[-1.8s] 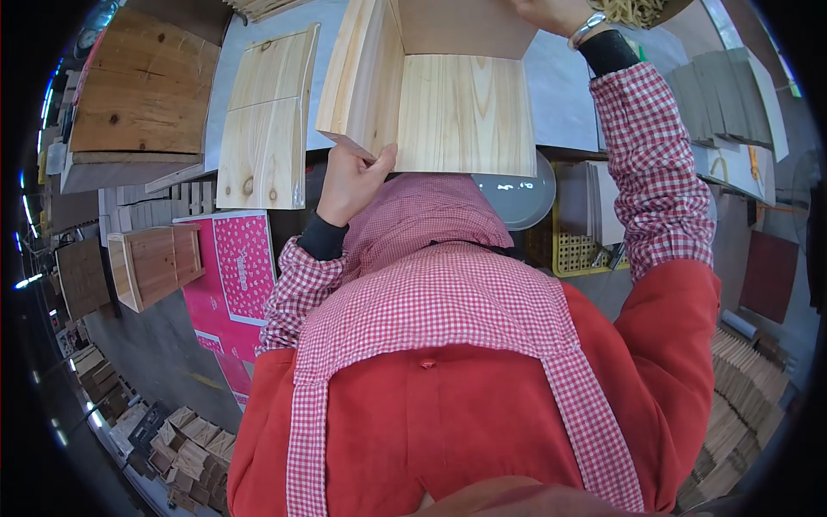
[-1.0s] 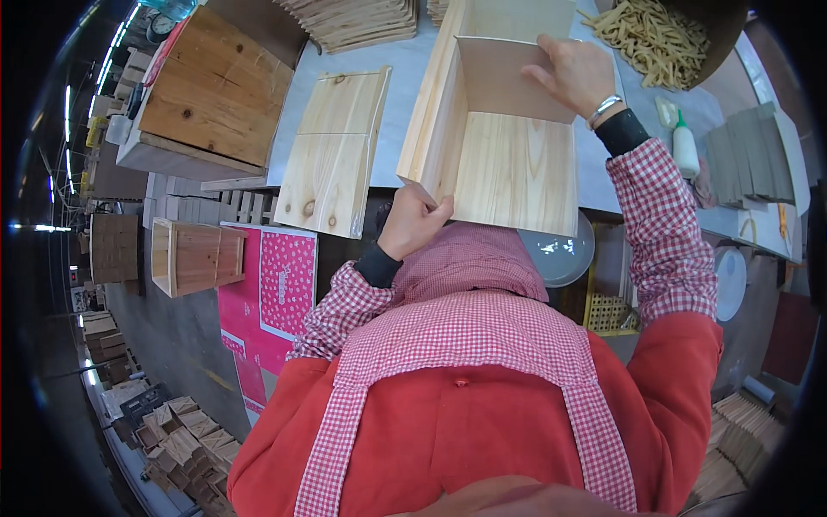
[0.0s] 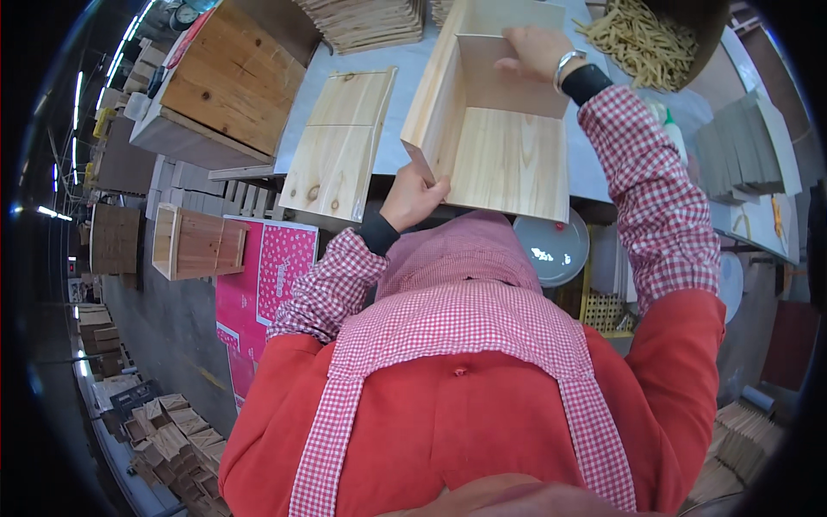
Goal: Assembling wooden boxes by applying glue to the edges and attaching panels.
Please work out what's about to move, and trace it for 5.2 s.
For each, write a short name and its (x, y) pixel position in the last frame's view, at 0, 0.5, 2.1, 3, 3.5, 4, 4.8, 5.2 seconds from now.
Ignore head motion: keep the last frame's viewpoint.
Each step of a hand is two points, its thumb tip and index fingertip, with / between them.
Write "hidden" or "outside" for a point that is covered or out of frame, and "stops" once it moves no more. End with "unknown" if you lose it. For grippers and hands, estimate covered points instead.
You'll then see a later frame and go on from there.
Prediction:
wooden box body: (483, 134) (477, 131) (488, 111) (470, 137) (464, 139) (476, 136) (485, 140) (485, 140)
thin brown divider board: (507, 75) (504, 79) (526, 63) (526, 63) (526, 63) (526, 63) (518, 70) (515, 72)
glued wooden side panel: hidden hidden (676, 105) (602, 128) (586, 131) (582, 139) (594, 136) (595, 127)
left hand: (445, 179)/(433, 192) (408, 184)/(425, 147) outside outside outside/(462, 3) outside/(470, 6) (492, 43)/(498, 29) (504, 43)/(501, 42)
right hand: (498, 54)/(506, 37) (505, 70)/(516, 52) (679, 172)/(697, 165) (610, 180)/(621, 165) (590, 189)/(595, 178) (576, 207)/(581, 197) (579, 205)/(583, 189) (580, 199)/(585, 182)

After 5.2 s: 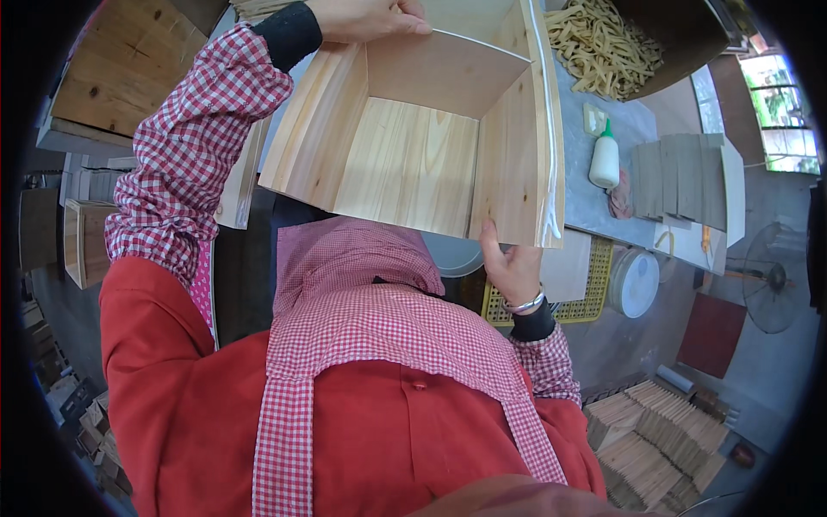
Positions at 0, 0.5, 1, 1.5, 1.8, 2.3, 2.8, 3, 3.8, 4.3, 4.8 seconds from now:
wooden box body: (390, 136) (392, 137) (402, 139) (464, 134) (459, 126) (319, 147) (319, 147) (319, 147) (319, 147) (387, 219) (406, 217)
thin brown divider board: (437, 71) (434, 69) (418, 70) (418, 70) (418, 70) (418, 70) (418, 70) (418, 70) hidden hidden hidden
glued wooden side panel: (522, 136) (525, 133) (538, 126) (567, 127) (560, 119) (482, 239) stops
knotty framed wooden panel: (242, 181) (242, 181) (242, 181) (242, 181) (210, 149) (60, 295) (382, 45) (401, 64) (362, 98) (425, 104) (449, 103)
left hand: (431, 32)/(429, 29) (427, 19)/(426, 14) (318, 84)/(343, 86) (296, 93)/(297, 81) (211, 201)/(225, 191) (172, 256)/(140, 223) (465, 167)/(478, 119) (455, 184)/(472, 128) (338, 161)/(332, 107) (304, 150)/(304, 110) (281, 158)/(289, 110)
right hand: (489, 223)/(498, 205) (481, 227)/(492, 205) (539, 182)/(530, 169) (550, 206)/(563, 190) (622, 209)/(616, 192) (556, 393)/(632, 327) (533, 186)/(516, 121) (553, 173)/(527, 110) (508, 162)/(461, 114) (459, 157)/(446, 132) (523, 217)/(553, 175)

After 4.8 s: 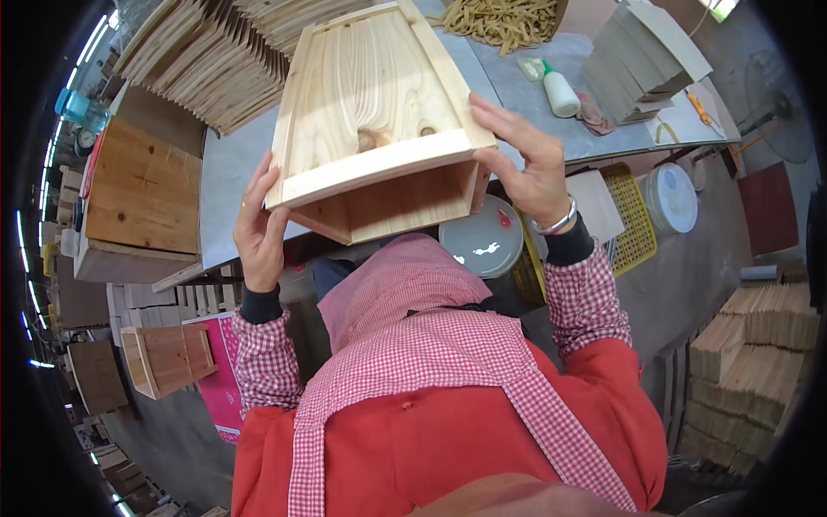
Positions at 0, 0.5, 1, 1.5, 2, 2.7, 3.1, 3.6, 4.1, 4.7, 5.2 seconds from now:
wooden box body: (388, 200) (392, 142) stops
tan rubber band: hidden hidden outside (353, 139) (395, 202) (414, 226) (385, 127) (344, 151) (382, 97) (337, 141) (341, 84)
left hand: (285, 204)/(276, 168) (241, 232)/(235, 192) (227, 231)/(226, 209) (349, 153)/(308, 75) (315, 267)/(279, 256) (338, 258)/(340, 235) (335, 252)/(332, 239) (470, 148)/(496, 114) (499, 153)/(503, 132) (310, 220)/(292, 186) (310, 222)/(287, 185)
right hand: (479, 156)/(481, 111) (503, 38)/(507, 25) outside (376, 132)/(347, 134) (509, 186)/(531, 180) (512, 197)/(517, 196) (491, 170)/(485, 158) (495, 131)/(496, 130) (460, 53)/(460, 52) (346, 132)/(340, 118) (347, 76)/(355, 68)

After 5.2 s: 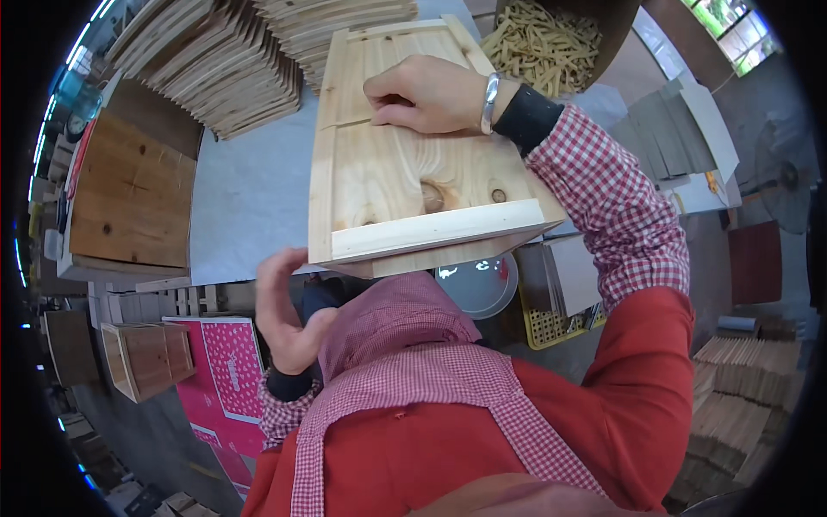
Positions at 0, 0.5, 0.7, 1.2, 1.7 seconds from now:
knotty framed wooden panel: (413, 149) (421, 136) (420, 137) (408, 154) (386, 179)
tan rubber band: (368, 120) (409, 134) stops
tan rubber band: hidden hidden (531, 83) (534, 36) (457, 17)
left hand: (326, 294)/(302, 251) (323, 268)/(295, 215) (318, 282)/(290, 226) (321, 302)/(292, 244) (281, 275)/(225, 218)
right hand: (380, 116)/(389, 107) (538, 82)/(540, 80) (531, 85)/(536, 84) (530, 29)/(539, 34) (468, 20)/(483, 25)

